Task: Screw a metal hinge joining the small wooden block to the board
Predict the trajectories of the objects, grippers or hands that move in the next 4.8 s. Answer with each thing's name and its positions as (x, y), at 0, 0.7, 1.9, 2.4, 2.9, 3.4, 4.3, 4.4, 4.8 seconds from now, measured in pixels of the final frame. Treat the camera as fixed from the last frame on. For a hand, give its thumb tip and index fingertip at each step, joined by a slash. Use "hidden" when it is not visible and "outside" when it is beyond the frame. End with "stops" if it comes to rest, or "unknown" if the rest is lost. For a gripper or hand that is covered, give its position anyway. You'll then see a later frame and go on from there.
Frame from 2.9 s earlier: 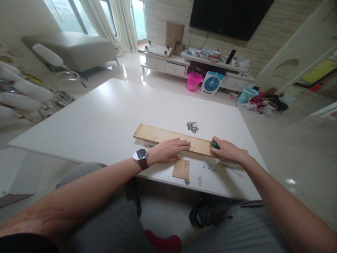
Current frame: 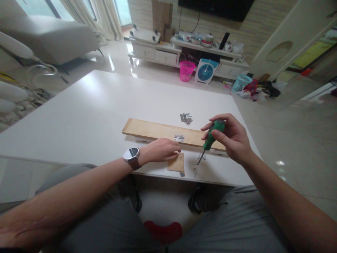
green-handled screwdriver: (210, 140) (210, 138) (212, 133) (211, 129) (217, 124) (224, 119) (210, 118) (210, 118) (206, 119)
small metal screw: (198, 164) (186, 160) (182, 151) (181, 149) (182, 146) (188, 137) (185, 139) stops
left hand: (177, 154)/(176, 156) (187, 168)/(189, 167) (186, 156)/(182, 159) (185, 154)/(182, 155) (185, 155)/(183, 151) (176, 144)/(182, 143) (175, 144)/(179, 149) stops
right hand: (210, 132)/(211, 122) (218, 128)/(219, 119) (217, 124)/(229, 120) (212, 125)/(222, 114) (215, 124)/(232, 104) (221, 117)/(244, 100) (203, 121)/(228, 101) (201, 121)/(226, 101) (199, 123)/(220, 102)

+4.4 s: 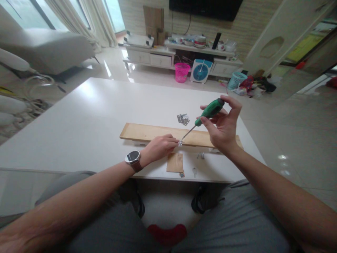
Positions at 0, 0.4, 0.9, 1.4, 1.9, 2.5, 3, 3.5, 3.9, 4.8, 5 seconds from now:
green-handled screwdriver: (204, 117) (201, 118) (198, 119) (193, 118) (190, 118) (192, 119) (190, 119) stops
right hand: (197, 121)/(218, 99) (194, 123)/(213, 100) (192, 124)/(208, 102) (188, 122)/(198, 99) (183, 124)/(191, 101) (190, 117)/(194, 101) (191, 118)/(193, 103) (193, 117)/(195, 106) (193, 116)/(194, 105) (196, 117)/(194, 104) (190, 121)/(191, 106)

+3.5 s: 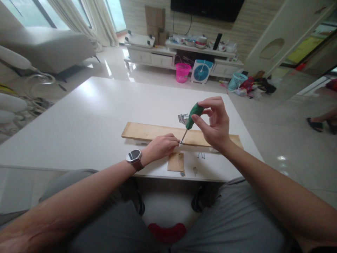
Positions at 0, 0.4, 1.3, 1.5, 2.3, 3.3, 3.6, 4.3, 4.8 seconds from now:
right hand: (194, 117)/(196, 106) (195, 116)/(195, 105) (197, 117)/(195, 104) (191, 121)/(193, 106) (193, 121)/(195, 107) (198, 120)/(195, 105) stops

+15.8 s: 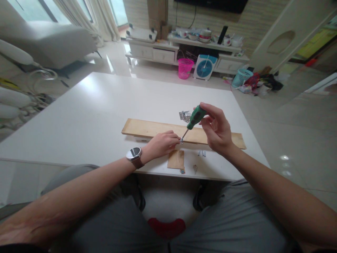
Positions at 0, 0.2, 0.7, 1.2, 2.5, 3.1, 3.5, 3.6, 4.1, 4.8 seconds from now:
right hand: (200, 122)/(201, 105) (201, 122)/(201, 105) (201, 122)/(200, 105) (200, 122)/(200, 105) (200, 121)/(199, 103) (192, 122)/(195, 103) (193, 121)/(195, 103) (197, 118)/(195, 100) stops

